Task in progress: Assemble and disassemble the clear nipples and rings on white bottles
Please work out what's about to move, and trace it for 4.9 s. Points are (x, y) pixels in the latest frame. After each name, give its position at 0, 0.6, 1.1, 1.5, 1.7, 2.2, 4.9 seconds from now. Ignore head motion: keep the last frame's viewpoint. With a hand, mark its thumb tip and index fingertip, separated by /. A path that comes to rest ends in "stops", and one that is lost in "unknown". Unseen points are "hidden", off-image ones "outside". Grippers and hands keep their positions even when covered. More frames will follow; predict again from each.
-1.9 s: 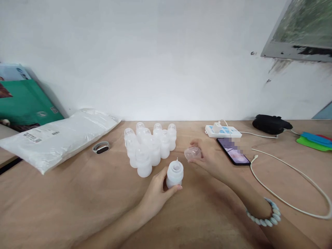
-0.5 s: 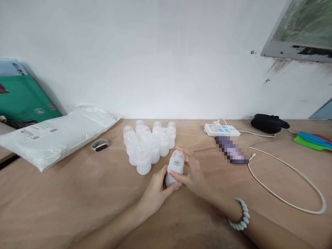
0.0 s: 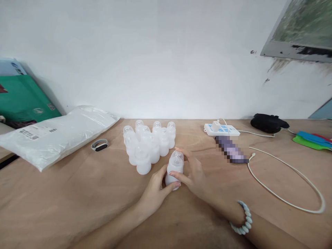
white baby bottle: (174, 178) (174, 179) (173, 180) (173, 179) (174, 174) (177, 150) (174, 148)
clear dome cap: (177, 159) (178, 156) (181, 155) (180, 155) (178, 155) (180, 137) (176, 135)
clear ring with nipple: (176, 163) (177, 161) (179, 160) (178, 159) (177, 159) (179, 141) (176, 139)
left hand: (180, 182)/(179, 170) (180, 179)/(177, 176) (179, 178)/(176, 179) (178, 179)/(176, 177) (178, 181)/(177, 171) (175, 189)/(179, 166) (128, 145)/(128, 147)
right hand: (171, 171)/(175, 151) (172, 167)/(175, 147) (175, 162)/(177, 150) (174, 168)/(177, 146) (171, 177)/(177, 142) (180, 159)/(181, 156) (184, 156)/(182, 148)

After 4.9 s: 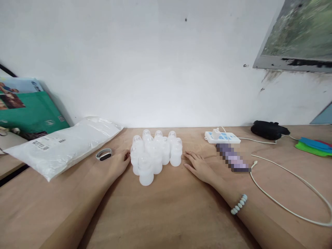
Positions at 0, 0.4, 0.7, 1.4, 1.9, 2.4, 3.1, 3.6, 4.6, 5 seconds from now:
white baby bottle: (146, 174) (146, 174) (146, 174) (160, 190) (155, 181) (168, 191) (152, 220) (166, 199) (160, 209) (165, 194)
clear dome cap: (145, 160) (145, 160) (145, 160) (175, 190) (174, 181) (181, 182) (178, 203) (179, 180) (184, 178) (195, 171)
clear screw ring: (145, 166) (145, 166) (145, 166) (170, 190) (171, 182) (176, 185) (172, 206) (177, 184) (175, 191) (169, 174)
clear silicone nipple: hidden hidden hidden hidden hidden hidden hidden hidden (179, 187) (170, 167)
left hand: (132, 153)/(131, 156) (126, 147)/(127, 146) (121, 152)/(116, 139) (171, 200)/(174, 185) (173, 189)/(169, 176) (175, 200)/(174, 194) (161, 224)/(171, 227) (181, 200)/(180, 193) (171, 209)/(175, 207) (172, 187)/(175, 183)
right hand: (186, 164)/(183, 156) (186, 164)/(184, 156) (186, 164)/(184, 156) (188, 160)/(187, 157) (171, 176)/(174, 179) (175, 177)/(180, 182) (180, 204)/(174, 202) (180, 168)/(185, 178) (188, 166)/(183, 175) (198, 160)/(205, 165)

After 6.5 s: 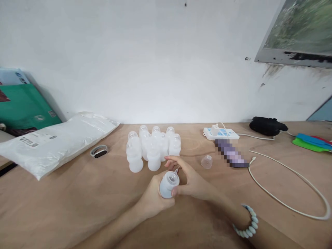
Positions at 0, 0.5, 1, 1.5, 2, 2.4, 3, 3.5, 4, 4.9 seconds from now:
white baby bottle: (167, 189) (165, 185) (166, 185) (172, 177) (176, 170) (174, 162) stops
clear screw ring: (172, 180) (170, 176) (187, 159) (188, 175) (193, 171) (192, 179) (177, 184) (170, 180) (169, 182) (210, 152)
clear silicone nipple: (174, 176) (172, 173) (192, 155) (188, 173) (193, 170) (193, 175) (179, 181) (170, 180) (174, 182) (176, 188)
left hand: (174, 196)/(170, 187) (173, 194)/(175, 181) (175, 193)/(168, 186) (178, 185)/(177, 172) (176, 191)/(175, 190) (177, 185)/(180, 172) (180, 192)/(175, 178) (172, 176)/(172, 182) (174, 180)/(172, 187) (175, 188)/(170, 191)
right hand: (169, 196)/(166, 160) (175, 185)/(168, 171) (184, 164)/(179, 155) (190, 185)/(184, 176) (195, 179)/(187, 171) (194, 188)/(188, 179) (179, 200)/(180, 184) (170, 188)/(173, 186) (169, 191)/(170, 184) (213, 164)/(205, 147)

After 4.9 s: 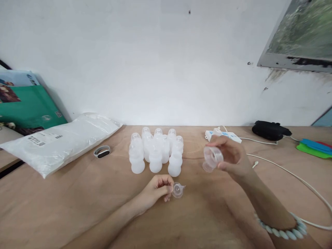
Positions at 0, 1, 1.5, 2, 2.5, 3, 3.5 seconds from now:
clear screw ring: (213, 156) (195, 180) stops
clear silicone nipple: (178, 190) (158, 189) stops
left hand: (176, 190)/(171, 193) (155, 182)/(151, 192) (155, 180)/(149, 193) (153, 179)/(151, 191) (153, 179)/(152, 191) (153, 178)/(152, 191) (153, 180)/(149, 192)
right hand: (216, 167)/(207, 151) (222, 146)/(218, 144) (231, 144)/(227, 143) (234, 145)/(231, 145) (230, 149)/(226, 145) (211, 146)/(205, 140) (190, 150)/(182, 136)

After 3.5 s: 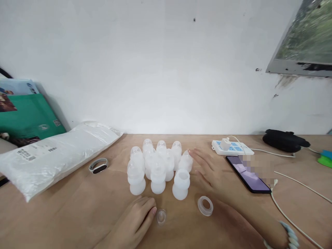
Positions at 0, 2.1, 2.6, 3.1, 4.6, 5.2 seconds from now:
white baby bottle: (185, 165) (176, 248) outside outside outside outside
clear dome cap: (187, 156) (203, 228) outside (227, 172) (225, 188) (225, 188)
clear ring with nipple: (186, 160) (193, 231) (196, 244) (196, 245) (188, 234) (188, 234)
left hand: (155, 206)/(150, 222) outside outside outside outside outside
right hand: (199, 169)/(189, 152) (195, 216)/(204, 226) (210, 242)/(205, 234) (225, 162)/(229, 168) (248, 167)/(246, 169) (252, 168)/(249, 169)

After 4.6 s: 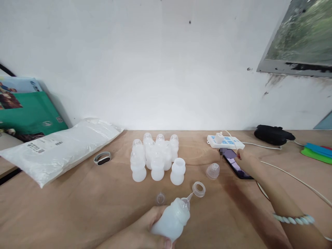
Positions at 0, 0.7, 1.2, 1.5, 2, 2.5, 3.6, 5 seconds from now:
white baby bottle: (170, 223) (169, 224) (169, 222) (168, 215) (168, 217) (160, 222) (154, 217) (182, 155)
clear ring with nipple: (183, 207) (183, 207) (182, 206) (181, 199) (183, 201) (180, 204) (196, 202) (195, 171)
left hand: outside/(177, 238) outside/(178, 235) outside/(178, 231) (177, 240)/(179, 212) (179, 243)/(178, 215) (166, 245)/(174, 229) (159, 223)/(169, 217) (172, 226)/(184, 227)
right hand: (237, 157)/(236, 159) (241, 158)/(239, 160) (226, 158)/(222, 158) (183, 196)/(182, 197) (174, 215)/(175, 197) (181, 242)/(170, 188) (195, 221)/(187, 197) (193, 178)/(187, 166)

